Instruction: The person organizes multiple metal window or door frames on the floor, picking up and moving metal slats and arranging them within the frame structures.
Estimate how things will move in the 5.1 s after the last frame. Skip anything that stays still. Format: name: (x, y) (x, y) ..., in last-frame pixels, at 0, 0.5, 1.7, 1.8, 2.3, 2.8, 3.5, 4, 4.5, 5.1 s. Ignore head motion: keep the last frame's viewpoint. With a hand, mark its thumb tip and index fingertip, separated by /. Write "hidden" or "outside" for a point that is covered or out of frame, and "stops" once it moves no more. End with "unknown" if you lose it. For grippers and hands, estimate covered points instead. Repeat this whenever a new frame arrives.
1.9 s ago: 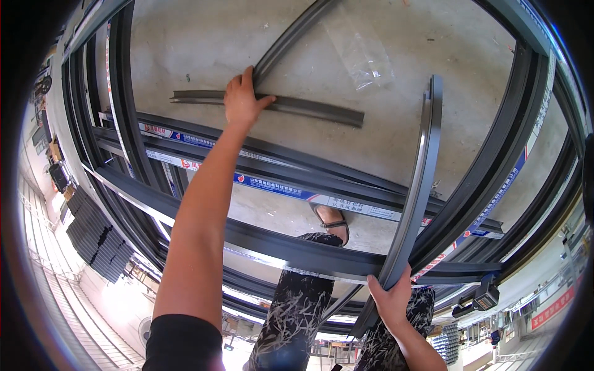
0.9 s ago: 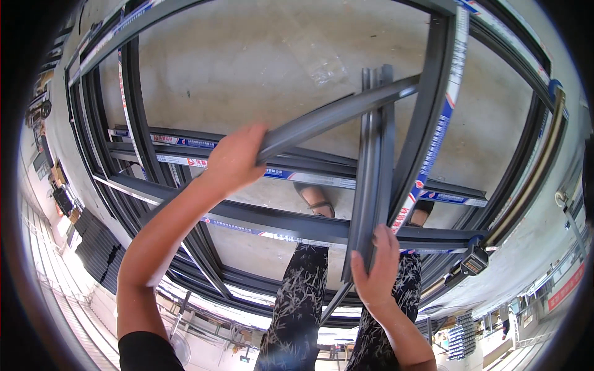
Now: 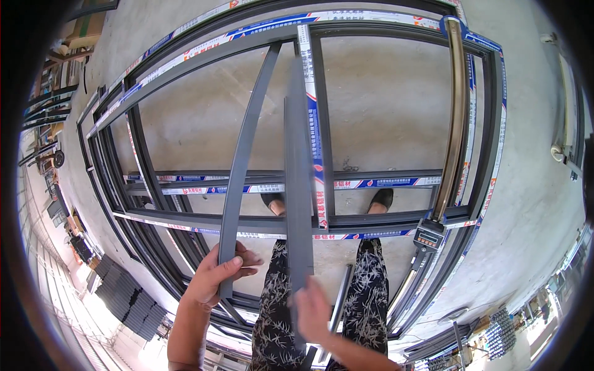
dark gray metal slat: (299, 209) (340, 135) (348, 137) (355, 135) (338, 142) (338, 142) (338, 134) (334, 128) (378, 170) (395, 174)
dark gray metal slat: (241, 162) (281, 218) (287, 217) (289, 216) (287, 218) (290, 218) (294, 158) (316, 112) (325, 124) (324, 125)
left hand: (238, 257)/(244, 250) (297, 271)/(296, 269) (297, 238)/(302, 243) (299, 238)/(303, 242) (298, 237)/(302, 241) (300, 237)/(305, 242) (314, 237)/(305, 230) (324, 203)/(308, 192) (341, 197)/(319, 170) (334, 156)/(313, 154)
right hand: (295, 290)/(300, 274) (351, 178)/(350, 169) (354, 163)/(356, 159) (361, 161)/(360, 159) (374, 168)/(372, 157) (353, 205)/(356, 197) (330, 221)/(336, 207) (329, 225)/(335, 211) (365, 198)/(384, 180) (388, 168)/(386, 173)

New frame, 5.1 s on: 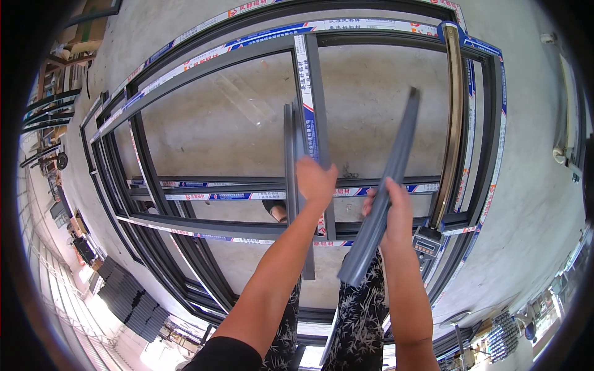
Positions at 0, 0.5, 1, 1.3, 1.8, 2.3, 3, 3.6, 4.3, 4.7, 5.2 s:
dark gray metal slat: (389, 185) (347, 166) (381, 224) (336, 242) (365, 231) (364, 182) (352, 185) stops
dark gray metal slat: (321, 134) (325, 129) (322, 135) (326, 141) (322, 133) (322, 133) (315, 121) (318, 109) (321, 124) (317, 135) (316, 133)
dark gray metal slat: hidden hidden hidden hidden hidden hidden hidden hidden hidden (487, 144) (486, 130)
left hand: (331, 165)/(311, 163) (339, 165)/(321, 165) (333, 164)/(312, 161) (335, 162)/(314, 160) (333, 164)/(312, 160) (333, 164)/(312, 159) (324, 115)/(303, 107) (335, 120)/(310, 106) (322, 115)/(301, 108) (305, 111)/(283, 104) (303, 112)/(281, 106)
right hand: (383, 180)/(381, 184) (337, 146)/(340, 152) (374, 255)/(381, 237) (324, 265)/(335, 257) (355, 263)/(363, 252) (345, 201)/(355, 196) (352, 177)/(368, 167) (304, 47)/(317, 53) (373, 163)/(377, 148) (510, 167)/(530, 164) (474, 181)/(486, 171)

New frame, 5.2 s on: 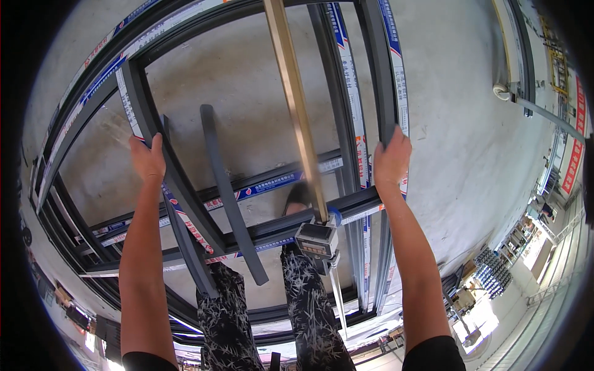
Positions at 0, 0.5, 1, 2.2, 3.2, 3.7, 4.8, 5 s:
dark gray metal slat: (227, 198) (227, 198) (227, 198) (237, 198) (306, 196) (360, 120) (351, 102) (352, 101)
dark gray metal slat: (160, 158) (152, 160) (147, 158) (178, 143) stops
dark gray metal slat: (383, 79) (329, 77) (446, 151) (186, 235) hidden hidden hidden hidden
left hand: (157, 134)/(139, 136) (160, 134)/(143, 137) (167, 131)/(150, 134) (180, 221)/(176, 219) (337, 233)/(352, 232) (364, 121)/(343, 107) (371, 93)/(365, 88) (375, 90)/(371, 90)
right hand: (382, 145)/(396, 129) (336, 177)/(348, 167) (395, 264)/(405, 260) (254, 244)/(264, 229) (380, 274)/(396, 249) (369, 212)/(385, 192) (411, 183)/(411, 176) (396, 182)/(397, 172)

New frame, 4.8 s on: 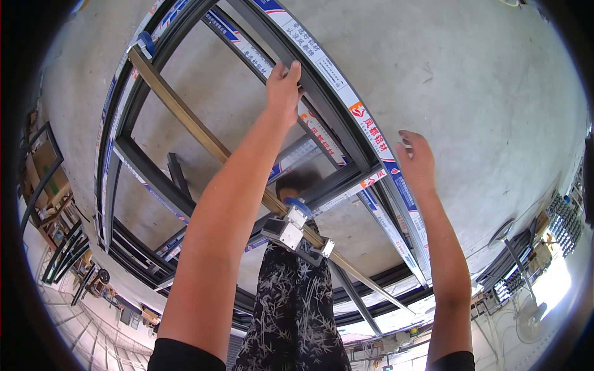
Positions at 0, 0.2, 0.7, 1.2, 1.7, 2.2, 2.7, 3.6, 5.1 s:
dark gray metal slat: (299, 79) (297, 78) (294, 83) (300, 84) (300, 85) (307, 82) (306, 80) (304, 61) (314, 75)
left hand: (297, 64)/(298, 60) (298, 59)/(301, 59) (287, 63)/(287, 60) (292, 60)/(294, 61) (289, 60)/(289, 63) (293, 57)/(299, 60) (291, 59)/(299, 61) (307, 65)/(303, 69) (307, 71)/(306, 76)
right hand: (402, 145)/(402, 134) (383, 148)/(384, 134) (377, 153)/(382, 132) (356, 172)/(389, 133) (358, 168)/(389, 132) (364, 161)/(387, 130) (363, 165)/(383, 141) (328, 93)/(343, 75) (294, 37)/(310, 38)

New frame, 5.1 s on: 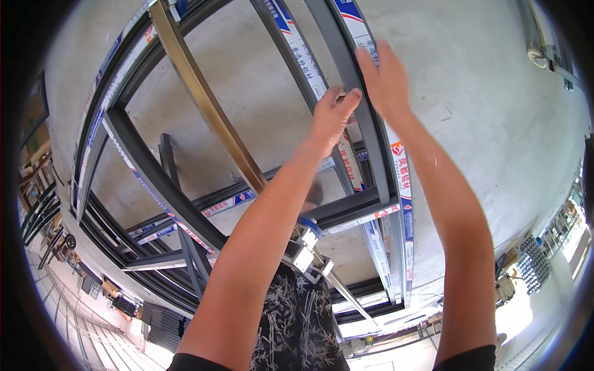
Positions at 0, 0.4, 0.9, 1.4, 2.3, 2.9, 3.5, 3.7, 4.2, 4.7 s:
dark gray metal slat: (357, 93) (357, 114) (355, 194) (263, 298) (185, 332) (157, 342) (127, 315) (123, 287) (104, 246) (107, 238)
left hand: (364, 93)/(350, 91) (372, 134)/(374, 137) (372, 209)/(382, 238) (279, 346)/(283, 345) (204, 352)/(209, 347) (174, 349)/(167, 343) (130, 319)/(121, 313) (120, 302)/(112, 298) (147, 302)/(147, 297) (148, 303)/(148, 298)
right hand: (360, 51)/(371, 56) (385, 122)/(393, 123) (395, 119)/(403, 120) (377, 215)/(382, 195) (219, 348)/(218, 342) (152, 343)/(142, 337) (129, 318)/(121, 310) (130, 312)/(126, 301) (110, 257)/(113, 255) (115, 251)/(117, 248)

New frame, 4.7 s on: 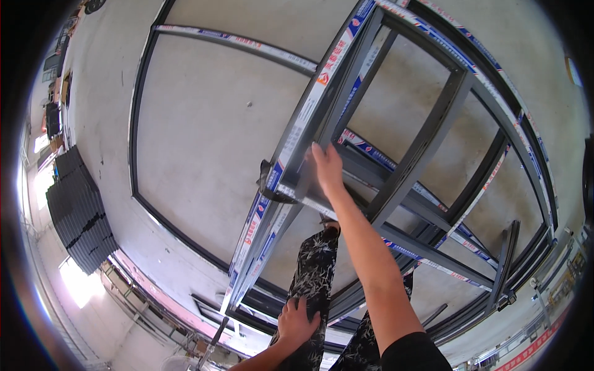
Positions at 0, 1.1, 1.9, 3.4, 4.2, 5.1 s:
dark gray metal slat: (336, 107) (324, 113) (334, 93) hidden (511, 235) hidden
dark gray metal slat: hidden hidden hidden (492, 272) (481, 265) (472, 268)
left hand: (318, 315)/(301, 299) (293, 190)/(270, 174) (296, 173)/(278, 160) (339, 307)/(337, 298) (475, 275)/(473, 274) (460, 282)/(454, 278)
right hand: (315, 146)/(313, 143) (300, 138)/(309, 144) (319, 100)/(328, 102) (476, 295)/(477, 298) (443, 312)/(458, 308) (462, 300)/(466, 296)

